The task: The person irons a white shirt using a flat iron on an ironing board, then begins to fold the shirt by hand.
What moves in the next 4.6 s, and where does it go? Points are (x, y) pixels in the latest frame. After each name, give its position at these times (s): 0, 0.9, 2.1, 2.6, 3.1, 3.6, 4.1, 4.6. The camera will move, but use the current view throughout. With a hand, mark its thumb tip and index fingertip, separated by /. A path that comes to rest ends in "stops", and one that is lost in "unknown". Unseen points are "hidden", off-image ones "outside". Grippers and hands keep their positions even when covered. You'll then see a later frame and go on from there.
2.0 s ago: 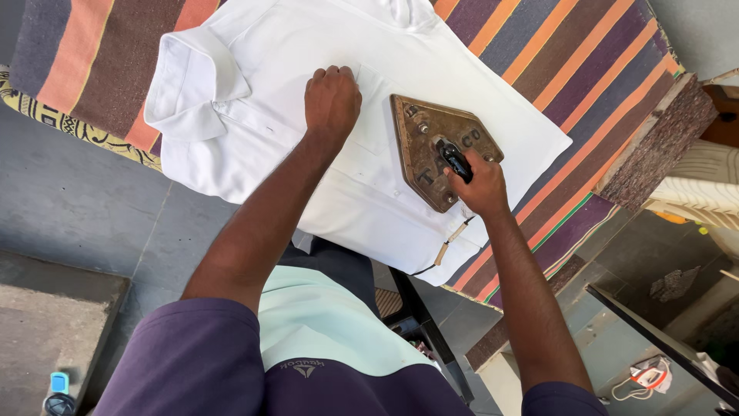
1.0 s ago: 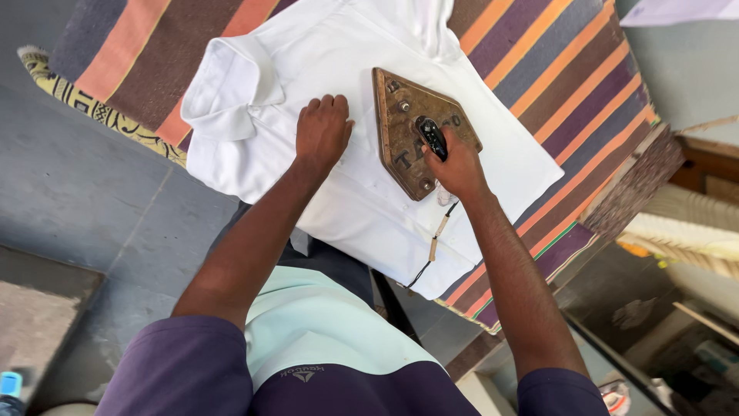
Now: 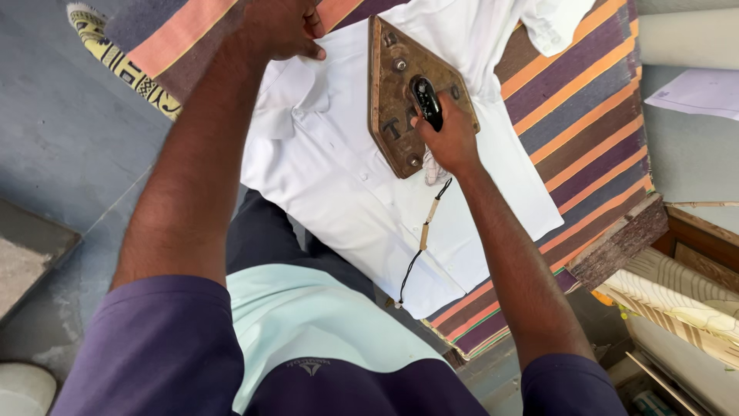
brown metal flat iron with black handle: (416, 97) (393, 97) (379, 81) (418, 135) (459, 151) (475, 152) (475, 158) (478, 160)
white collared shirt: (390, 144) (388, 151) (393, 153) (397, 151) (373, 147) stops
left hand: (325, 59)/(314, 35) (305, 62)/(317, 55) (300, 48)/(302, 33) (298, 43)/(303, 31) (366, 25)/(354, 4) (392, 12)/outside (408, 129)/(395, 117) (397, 130)/(391, 126)
right hand: (415, 119)/(426, 111) (397, 122)/(409, 112) (385, 99)/(397, 92) (424, 157)/(434, 149) (467, 168)/(477, 174) (482, 177)/(488, 185) (485, 178)/(490, 182) (484, 175)/(490, 179)

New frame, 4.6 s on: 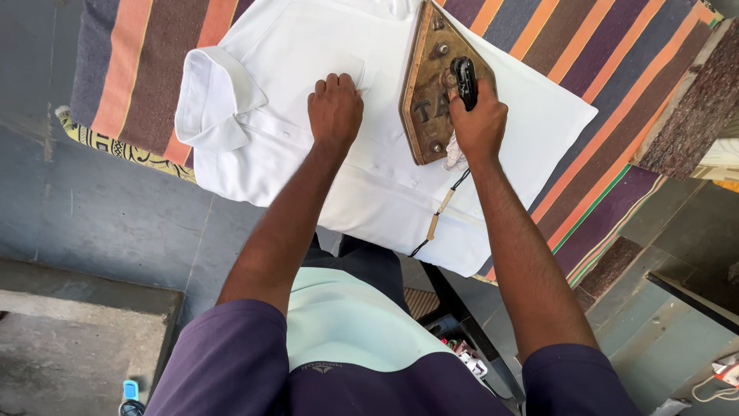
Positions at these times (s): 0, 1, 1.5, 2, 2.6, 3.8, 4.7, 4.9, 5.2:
brown metal flat iron with black handle: (445, 84) (376, 99) (300, 49) (380, 126) (380, 126) (360, 101) (384, 101) (401, 117) (388, 104)
left hand: (358, 95)/(350, 95) (151, 70)/(74, 54) (152, 65)/(82, 46) (145, 66)/(128, 63) (162, 66)/(62, 33) (148, 53)/(42, 11) (365, 127)/(367, 106) (423, 118)/(415, 95) (410, 148)/(386, 125)
right hand: (457, 96)/(467, 97) (382, 115)/(395, 109) (304, 59)/(317, 51) (393, 142)/(402, 136) (387, 142)/(396, 139) (345, 106)/(365, 84) (369, 115)/(383, 92) (395, 141)/(409, 122) (458, 224)/(480, 214)

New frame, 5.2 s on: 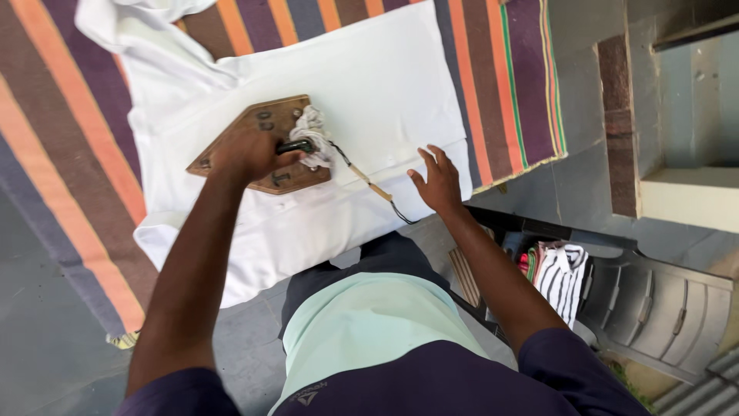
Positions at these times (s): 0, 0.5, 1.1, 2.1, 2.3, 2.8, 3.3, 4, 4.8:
brown metal flat iron with black handle: (266, 146) (284, 137) (351, 112) (436, 76) (426, 62) (411, 76) (347, 117) (262, 115) (340, 97)
left hand: (304, 158)/(283, 157) (315, 146)/(293, 152) (379, 120)/(352, 127) (351, 115)/(338, 98) (313, 163)/(278, 151) (308, 185)/(282, 166) (300, 192)/(282, 173) (289, 194)/(283, 185) (291, 184)/(287, 191)
right hand: (406, 172)/(416, 150) (415, 173)/(423, 147) (428, 173)/(442, 147) (443, 84)/(447, 70) (426, 67)/(433, 54) (415, 79)/(421, 63) (356, 120)/(355, 112) (261, 121)/(271, 109) (343, 102)/(354, 93)

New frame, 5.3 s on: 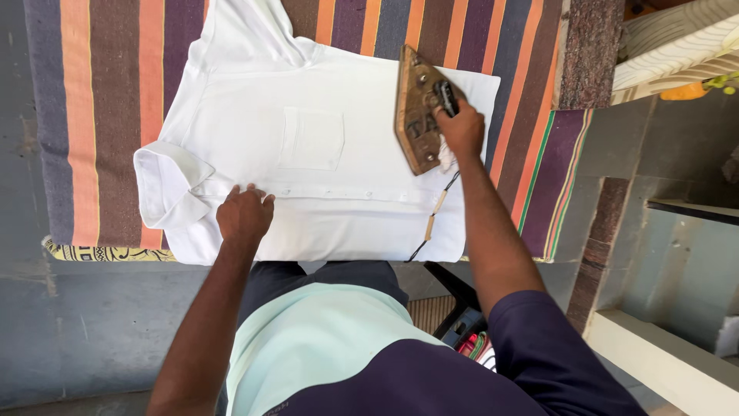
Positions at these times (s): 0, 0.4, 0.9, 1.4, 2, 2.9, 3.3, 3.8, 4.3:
brown metal flat iron with black handle: (428, 110) (465, 107) (470, 161) (426, 163) (343, 162) (257, 136) (256, 144) (305, 155) (375, 166)
left hand: (270, 198)/(261, 197) (271, 199)/(261, 200) (269, 205)/(258, 209) (260, 203)/(243, 195) (259, 207)/(248, 202) (258, 208)/(248, 197) (258, 206)/(248, 198) (271, 210)/(254, 202) (274, 211)/(252, 204)
right hand: (436, 108)/(449, 107) (480, 104)/(488, 95) (481, 164)/(487, 156) (424, 169)/(434, 158) (342, 171)/(355, 164) (250, 136)/(263, 131) (241, 140)/(241, 120) (300, 161)/(302, 138) (375, 166)/(380, 148)

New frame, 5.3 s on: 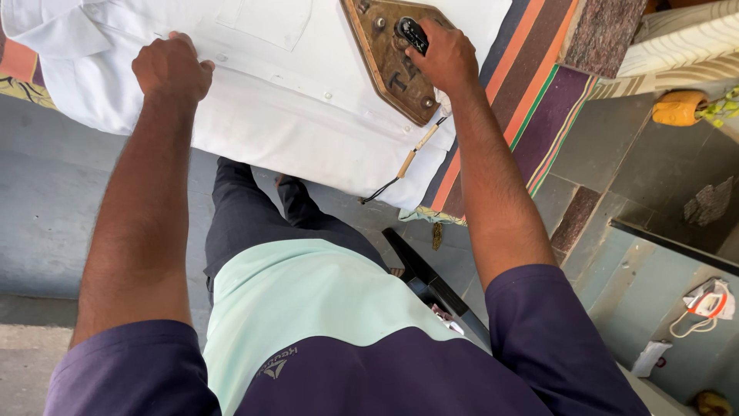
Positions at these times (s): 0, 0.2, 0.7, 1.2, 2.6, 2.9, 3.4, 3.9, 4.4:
brown metal flat iron with black handle: (402, 51) (417, 72) (444, 97) (475, 41) (306, 28) (260, 2) outside outside outside
left hand: (210, 65)/(176, 46) (211, 67)/(173, 34) (209, 67)/(170, 34) (207, 61)/(179, 41) (175, 67)/(154, 51) (179, 68)/(163, 60) (183, 66)/(169, 66) (185, 72)/(165, 49) (192, 73)/(173, 47)
right hand: (409, 51)/(421, 34) (424, 68)/(437, 55) (458, 94)/(474, 86) (499, 30)/(519, 31) (289, 24)/(310, 15) (238, 9)/(258, 4) outside outside outside

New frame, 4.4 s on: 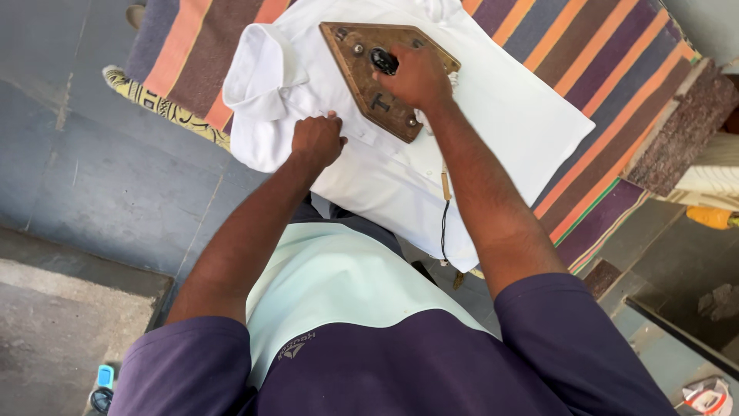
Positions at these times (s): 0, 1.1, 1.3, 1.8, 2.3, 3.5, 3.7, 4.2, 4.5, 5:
brown metal flat iron with black handle: (387, 74) (550, 183) (585, 200) (641, 225) (699, 216) (729, 151) (729, 151) (729, 151) hidden hidden
white collared shirt: (404, 121) (404, 121) (404, 121) (404, 121) (404, 121) (404, 121) (404, 121) (432, 132) (422, 119) (401, 106)
left hand: (345, 141)/(334, 117) (348, 139)/(334, 130) (353, 146)/(339, 137) (344, 134)/(327, 129) (361, 136)/(337, 124) (375, 109)/(362, 107) (336, 52)/(327, 50) (318, 91)/(301, 82) (306, 96)/(266, 43) (297, 95)/(277, 76)
right hand: (375, 78)/(391, 68) (534, 173)/(547, 173) (567, 196)/(573, 194) (608, 227)/(610, 230) (654, 218)/(652, 221) (660, 163)/(691, 160) (552, 196)/(567, 194) (527, 229)/(532, 235) (529, 230)/(532, 236) (517, 222)/(521, 225)

